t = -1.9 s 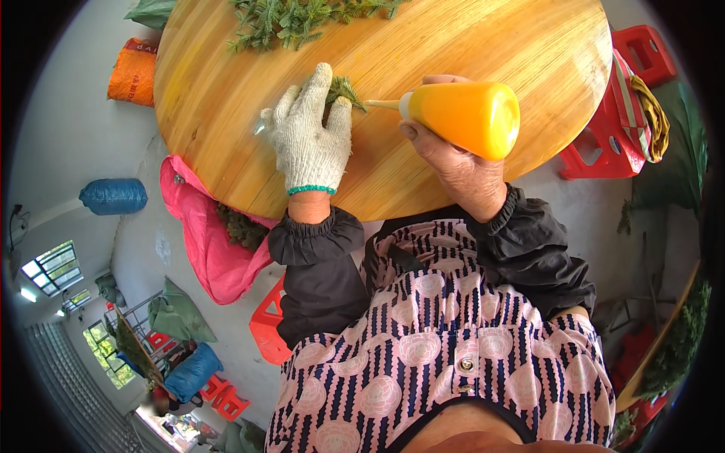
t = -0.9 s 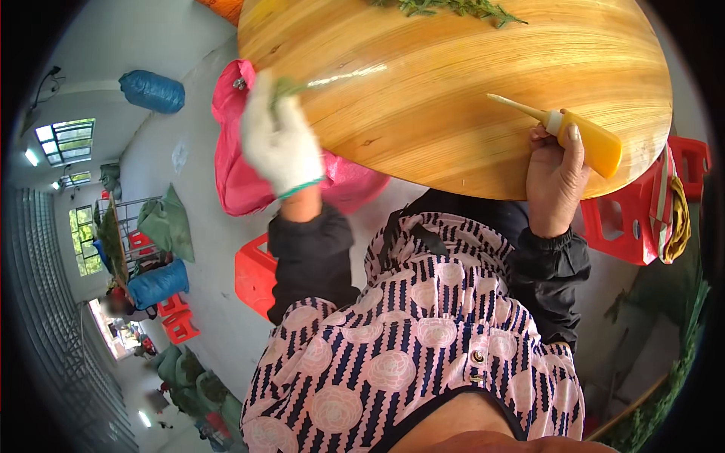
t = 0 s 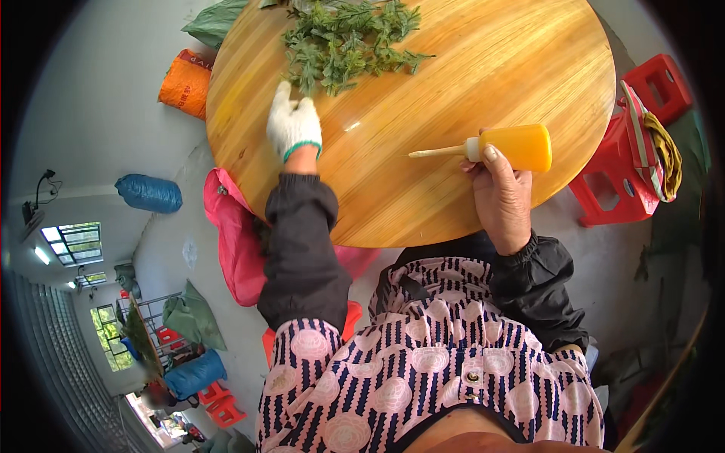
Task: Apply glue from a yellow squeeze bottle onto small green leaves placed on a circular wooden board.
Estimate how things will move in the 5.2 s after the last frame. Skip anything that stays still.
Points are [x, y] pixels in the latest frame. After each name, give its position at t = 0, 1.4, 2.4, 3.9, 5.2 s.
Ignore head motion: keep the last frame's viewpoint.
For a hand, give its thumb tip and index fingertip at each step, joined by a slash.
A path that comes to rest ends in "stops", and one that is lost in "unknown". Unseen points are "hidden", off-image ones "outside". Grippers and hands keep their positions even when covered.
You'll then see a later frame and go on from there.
yellow squeeze glue bottle: [512, 148] [524, 150] [452, 152] [467, 176] [496, 181]
small green leaf sprig: hidden [367, 154] [385, 149] [390, 150] [382, 151]
left hand: [306, 102]/[284, 86] [374, 160]/[348, 124] [401, 162]/[364, 122] [394, 163]/[374, 126] [374, 155]/[369, 128]
right hand: [490, 147]/[484, 138] [509, 146]/[495, 131] [402, 174]/[420, 130] [421, 185]/[432, 159] [449, 188]/[466, 155]

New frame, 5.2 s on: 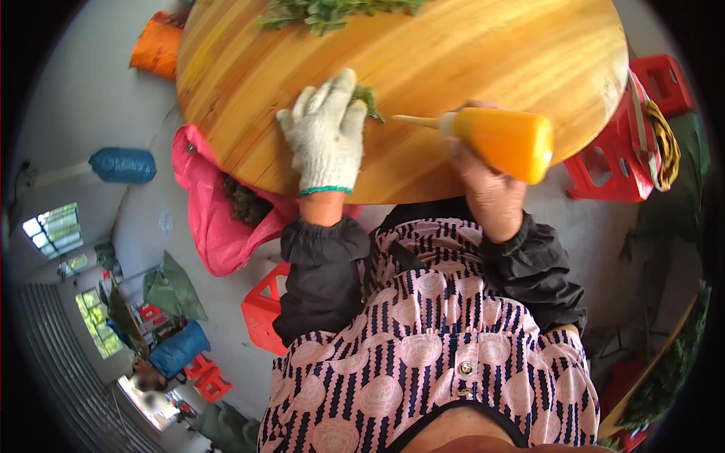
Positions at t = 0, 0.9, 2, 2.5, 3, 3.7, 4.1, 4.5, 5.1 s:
yellow squeeze glue bottle: [501, 140] [555, 111] [540, 97] [554, 100] [558, 105] [538, 110] [492, 87] [492, 74] [489, 90]
small green leaf sprig: hidden hidden [293, 31] [316, 65] [389, 74] [394, 73] stops
left hand: [355, 105]/[350, 75] [235, 103]/[223, 85] [295, 51]/[271, 31] [283, 80]/[271, 47] [318, 79]/[341, 47] [402, 89]/[363, 36] [405, 91]/[360, 36] [408, 93]/[365, 33] [398, 90]/[370, 39]
right hand: [445, 144]/[466, 108] [533, 100]/[526, 89] [519, 88]/[505, 80] [538, 89]/[524, 83] [546, 93]/[529, 84] [484, 101]/[510, 72] [430, 99]/[455, 57] [433, 90]/[454, 48] [428, 95]/[454, 61]

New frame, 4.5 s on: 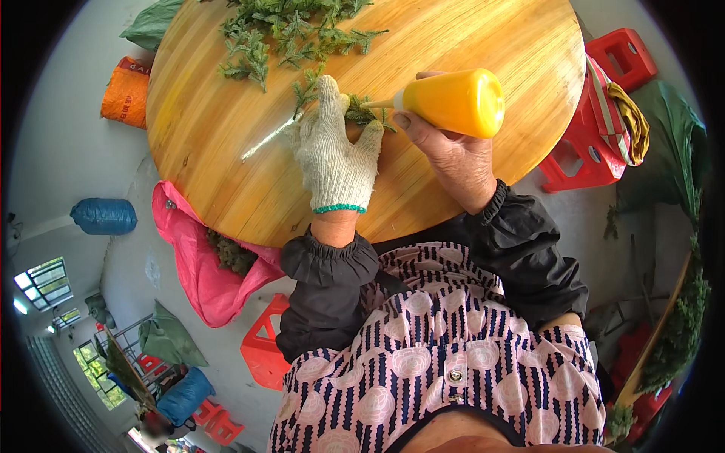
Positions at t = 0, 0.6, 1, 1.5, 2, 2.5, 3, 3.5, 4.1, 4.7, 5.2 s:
yellow squeeze glue bottle: [451, 102] [450, 119] [458, 124] [464, 136] [469, 142] [472, 154] [526, 124] [516, 118] [518, 116] [514, 121] [522, 124]
small green leaf sprig: [360, 111] [360, 110] [365, 111] [367, 111] [369, 112] [370, 111] [369, 119] [357, 108] [215, 239] hidden hidden
small green leaf sprig: [305, 88] [305, 88] [305, 88] [305, 88] [305, 88] [305, 88] [305, 88] [305, 88] [305, 88] [305, 88] [317, 97]
left hand: [374, 128]/[328, 77] [364, 127]/[332, 81] [366, 125]/[347, 82] [370, 122]/[354, 86] [367, 120]/[357, 90] [361, 119]/[355, 90] [351, 120]/[355, 101] [343, 130]/[329, 90] [217, 254]/[201, 248] [303, 115]/[267, 88] [313, 106]/[298, 57]
right hand: [397, 127]/[413, 82] [393, 134]/[414, 96] [400, 141]/[414, 112] [409, 146]/[426, 108] [413, 153]/[423, 129] [415, 156]/[437, 123] [502, 114]/[502, 99] [499, 108]/[503, 95] [498, 108]/[499, 94] [497, 114]/[489, 104] [507, 116]/[498, 107]

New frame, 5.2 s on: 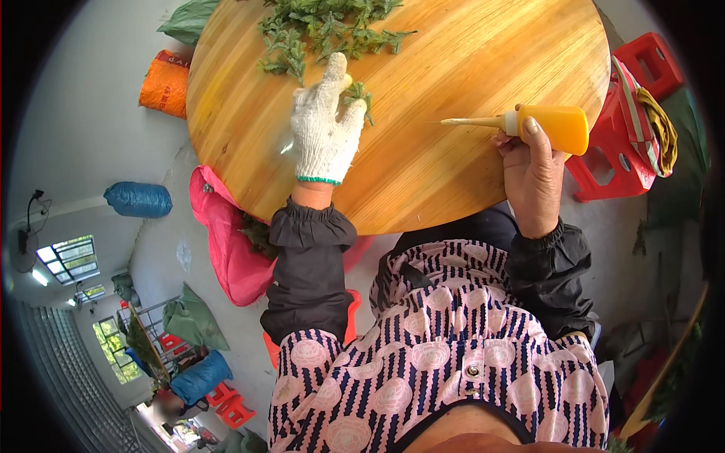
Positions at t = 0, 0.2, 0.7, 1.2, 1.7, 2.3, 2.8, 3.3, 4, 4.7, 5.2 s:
yellow squeeze glue bottle: [548, 127] [552, 128] [487, 78] [490, 80] [466, 72] [470, 78] [469, 93] [475, 102] [476, 130] [501, 132] [545, 108]
small green leaf sprig: [356, 96] [364, 94] [382, 88] [391, 89] [389, 87] [391, 90] [393, 88] [397, 88] [398, 91] [389, 89] [291, 148]
left hand: [353, 104]/[338, 58] [362, 104]/[348, 58] [391, 99]/[359, 57] [397, 100]/[375, 49] [391, 100]/[368, 53] [398, 102]/[371, 55] [390, 102]/[381, 56] [393, 98]/[386, 62] [387, 95]/[387, 63] [377, 91]/[376, 62] [285, 159]/[274, 139]
right hand: [533, 118]/[525, 110] [534, 118]/[527, 111] [427, 95]/[438, 61] [442, 92]/[448, 65] [416, 89]/[423, 62] [422, 97]/[432, 60] [423, 109]/[431, 76] [420, 114]/[442, 79] [423, 137]/[443, 97] [446, 141]/[467, 105] [528, 96]/[522, 89]

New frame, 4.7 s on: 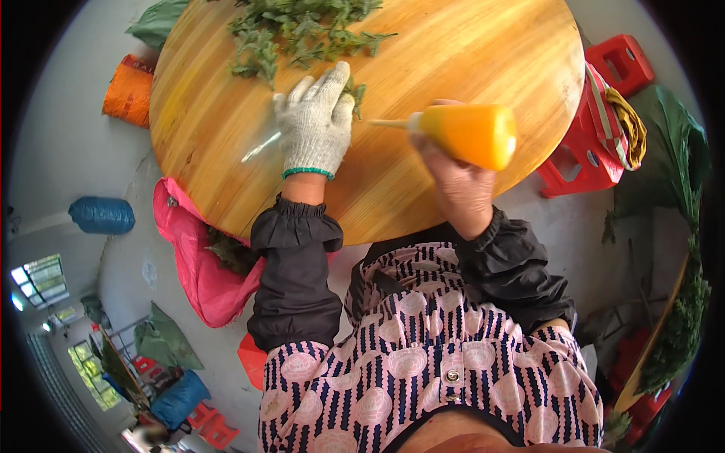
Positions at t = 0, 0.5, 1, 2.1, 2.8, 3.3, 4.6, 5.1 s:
yellow squeeze glue bottle: [467, 133] [510, 110] [509, 111] [508, 114] [439, 111] [417, 106] [412, 119] [420, 131]
small green leaf sprig: [355, 94] [253, 155] hidden hidden hidden hidden hidden hidden
small green leaf sprig: hidden hidden hidden [316, 120] [335, 113] [343, 110] [343, 111] [349, 113]
left hand: [343, 96]/[343, 68] [250, 165]/[239, 144] [241, 137]/[219, 123] [323, 127]/[303, 82] [343, 121]/[319, 76] [357, 120]/[323, 78] [339, 124]/[333, 80] [343, 119]/[341, 84]
right hand: [412, 142]/[433, 107] [493, 98]/[487, 92] [492, 103]/[488, 95] [486, 107]/[480, 100] [373, 129]/[396, 89] [365, 128]/[381, 84] [358, 139]/[380, 94] [367, 146]/[392, 102]

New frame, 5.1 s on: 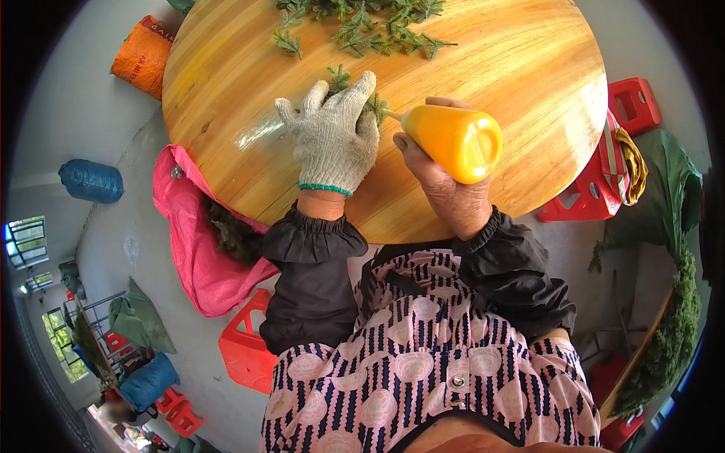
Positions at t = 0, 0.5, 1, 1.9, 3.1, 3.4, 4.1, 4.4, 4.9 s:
yellow squeeze glue bottle: [452, 138] [438, 156] [429, 171] [527, 142] [525, 137] [519, 139] [530, 139] stops
small green leaf sprig: [374, 108] [363, 108] [362, 107] [354, 109] hidden hidden hidden hidden hidden
small green leaf sprig: [338, 79] [338, 79] [338, 79] [338, 79] [338, 79] [326, 99] [388, 162] [383, 138] [366, 123]
left hand: [366, 113]/[370, 77] [355, 113]/[359, 82] [354, 112]/[358, 80] [339, 107]/[347, 75] [240, 168]/[211, 150] [329, 117]/[299, 80] [319, 158]/[304, 119] [380, 159]/[359, 105] [357, 126]/[364, 86]
right hand: [395, 146]/[428, 104] [385, 159]/[405, 130] [382, 171]/[402, 135] [496, 132]/[495, 118] [508, 129]/[504, 120] [503, 131]/[497, 122] [515, 128]/[505, 122] stops

